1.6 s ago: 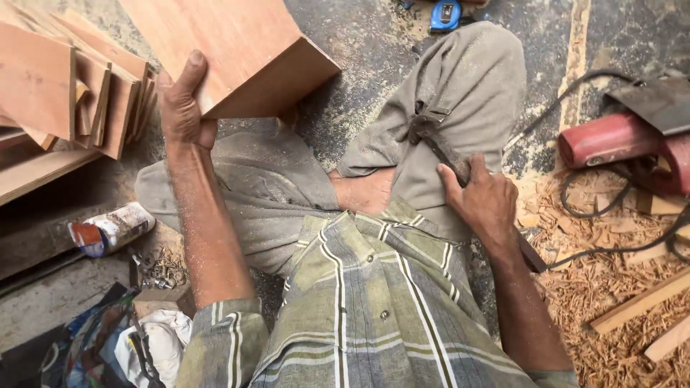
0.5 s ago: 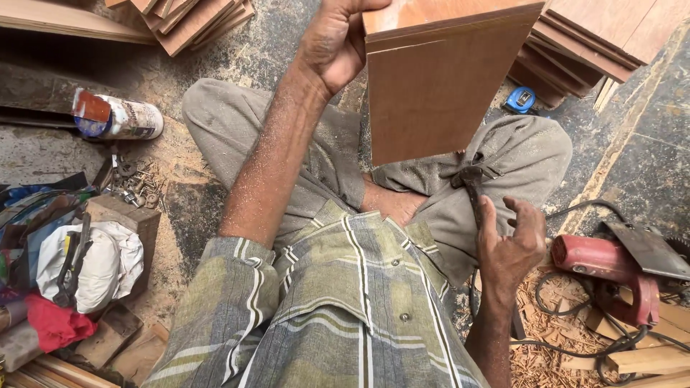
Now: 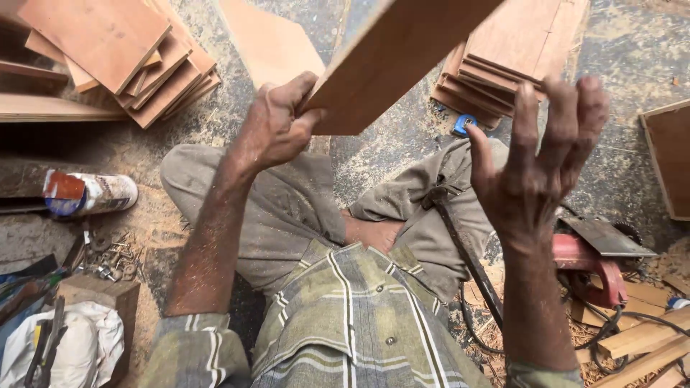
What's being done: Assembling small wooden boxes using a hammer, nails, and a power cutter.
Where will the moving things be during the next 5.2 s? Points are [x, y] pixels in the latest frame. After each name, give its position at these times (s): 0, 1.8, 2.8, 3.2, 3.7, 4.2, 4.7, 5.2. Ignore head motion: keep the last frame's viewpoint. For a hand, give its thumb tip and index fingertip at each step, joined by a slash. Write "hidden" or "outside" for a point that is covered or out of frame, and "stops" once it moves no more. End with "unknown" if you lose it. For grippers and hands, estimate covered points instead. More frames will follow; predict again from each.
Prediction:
long plywood board with attached end panel: [372, 54] [452, 67] [482, 74] [368, 61] [361, 64] [358, 71] [363, 73] [366, 81]
small plywood end panel: [95, 38] hidden [358, 121] [368, 124] [376, 114] [354, 115] [364, 118] [366, 117]
right hand: [476, 133]/[523, 94] [479, 134]/[475, 132] [508, 113]/[511, 119] [404, 28]/[410, 32] [394, 22]/[410, 28] [420, 105]/[432, 77] [416, 95]/[419, 89] [420, 93]/[422, 91]

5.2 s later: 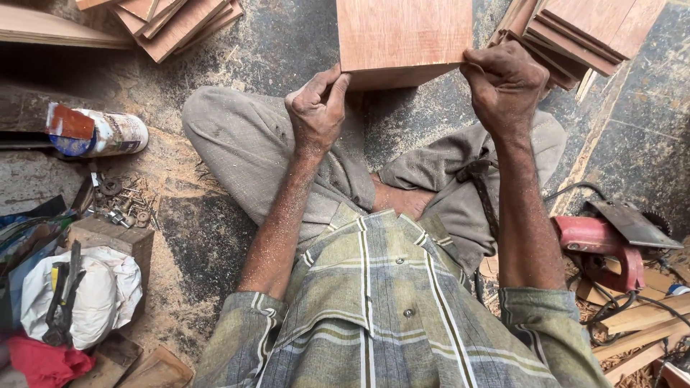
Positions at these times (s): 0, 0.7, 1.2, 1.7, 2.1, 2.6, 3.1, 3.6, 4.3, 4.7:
claw hammer: [487, 205] [487, 205] [487, 205] [487, 205] [487, 205] [487, 205] [487, 205] [487, 205] [470, 201] [532, 99]
long plywood board with attached end panel: [404, 32] [404, 29] [406, 10] outside outside outside stops
small plywood end panel: [397, 78] [398, 79] [397, 73] [397, 72] [392, 76] [414, 73] stops
left hand: [344, 75]/[340, 65] [343, 74]/[341, 68] [340, 81]/[334, 61] [344, 78]/[334, 63] [331, 69]/[329, 68] [188, 167]/[192, 162] [198, 157]/[202, 157] [175, 113]/[173, 107] [410, 34]/outside [419, 37]/outside
right hand: [467, 57]/[470, 55] [471, 61]/[470, 62] [466, 55]/[468, 55] [462, 57]/[462, 52] [457, 67]/[461, 56] [500, 150]/[505, 147] [523, 121]/[527, 123] [522, 127]/[524, 129] [466, 211]/[473, 233] [521, 128]/[516, 131]

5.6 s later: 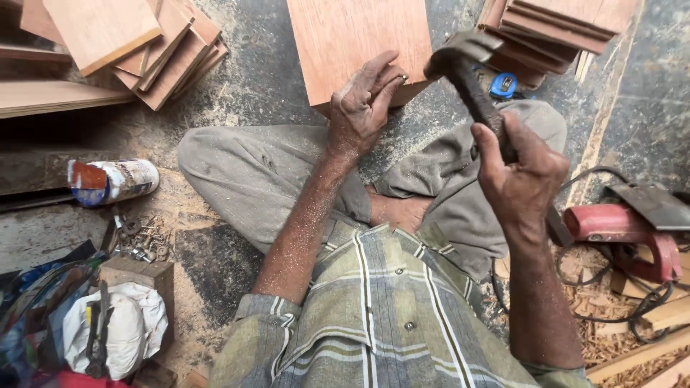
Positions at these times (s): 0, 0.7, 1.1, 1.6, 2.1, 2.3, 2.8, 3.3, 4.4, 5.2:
claw hammer: [485, 113] [486, 153] [474, 140] [472, 152] [655, 88] [463, 109] [465, 117] [497, 96] [482, 182] [493, 174]
small nail: [404, 78] [389, 74] [389, 74] [389, 74] hidden hidden hidden hidden hidden hidden
left hand: [391, 80]/[387, 49] [387, 85]/[391, 67] [388, 82]/[392, 67] [381, 80]/[385, 68] [386, 86]/[385, 77] [386, 82]/[387, 71] [387, 86]/[391, 62] [376, 90]/[389, 70] [242, 216]/[240, 213] [214, 236]/[211, 233]
right hand: [473, 126]/[486, 117] [471, 159]/[486, 140] [452, 142]/[453, 126] [458, 155]/[469, 137] [578, 138]/[573, 128] [461, 112]/[469, 104] [460, 117]/[480, 98] [487, 108]/[498, 95] [481, 181]/[484, 187] [489, 174]/[490, 178]

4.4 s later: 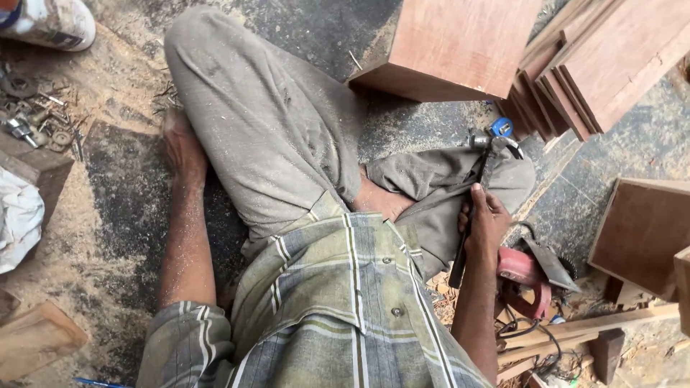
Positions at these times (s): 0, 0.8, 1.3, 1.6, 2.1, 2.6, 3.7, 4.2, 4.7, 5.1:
claw hammer: [477, 189] [485, 185] [492, 184] [480, 187] [537, 119] [482, 129] [582, 136] [587, 136] [467, 121] [496, 206]
left hand: [188, 118]/[184, 114] [153, 125]/[150, 121] [396, 41]/[413, 36] [435, 47]/[447, 29] [433, 56]/[450, 21] [431, 56]/[446, 30] [400, 62]/[406, 48] [401, 64]/[406, 49] [398, 59]/[405, 46] [387, 54]/[388, 39]
right hand: [476, 187]/[473, 193] [486, 184]/[481, 188] [486, 188]/[482, 190] [479, 195]/[474, 194] [535, 138]/[549, 128] [491, 137]/[506, 125] [563, 163]/[565, 146] [517, 131]/[521, 125] [483, 134]/[495, 127] [493, 210]/[490, 212]

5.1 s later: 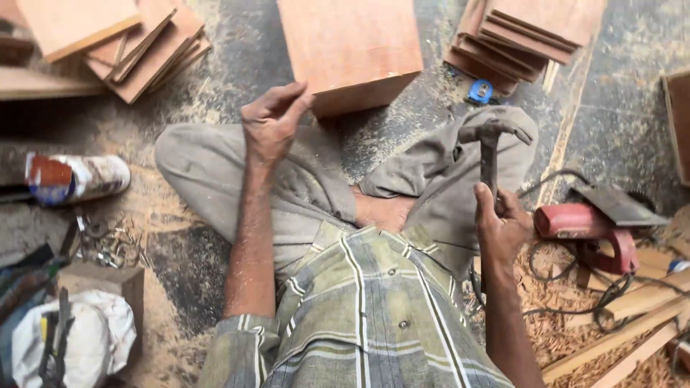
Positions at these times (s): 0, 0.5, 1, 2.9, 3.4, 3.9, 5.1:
claw hammer: [488, 183] [533, 236] [520, 223] [530, 246] stops
long plywood board with attached end panel: [349, 38] outside outside hidden outside outside outside
small plywood end panel: [361, 97] [391, 95] [396, 101] hidden [355, 67] [417, 65] [417, 65]
long plywood board with veneer seam: [550, 16] [550, 16] [550, 16] [550, 16] [550, 16] outside [540, 75]
left hand: [307, 98]/[303, 86] [322, 6]/[307, 10] [322, 9]/[304, 19] unknown
right hand: [482, 189]/[483, 192] [505, 235]/[489, 248] [492, 229]/[499, 239] [474, 215]/[463, 214] [514, 157]/[520, 158] outside [533, 136]/[524, 141]

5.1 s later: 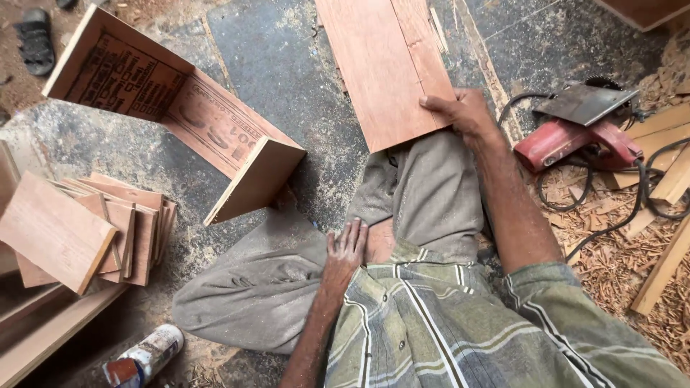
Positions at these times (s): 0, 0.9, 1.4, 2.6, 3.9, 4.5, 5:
long plywood board with veneer seam: [383, 65] [424, 64] [467, 59] stops
long plain plywood board: hidden outside outside [508, 28] [497, 32] [497, 32] hidden
long plywood board with red print: hidden hidden hidden [394, 27] [387, 20] [500, 37] [490, 38]
long plain plywood board: hidden hidden hidden hidden hidden [392, 33] [387, 20]
left hand: [362, 263]/[363, 229] [370, 257]/[369, 228] [373, 264]/[369, 231] [371, 253]/[380, 226] [366, 247]/[381, 224] [370, 258]/[372, 236] [369, 258]/[373, 234]
right hand: [423, 106]/[428, 108] [481, 82]/[470, 78] [516, 67]/[530, 63] [477, 62]/[524, 27] [357, 37]/outside [480, 72]/[499, 56] [418, 22]/[407, 8]

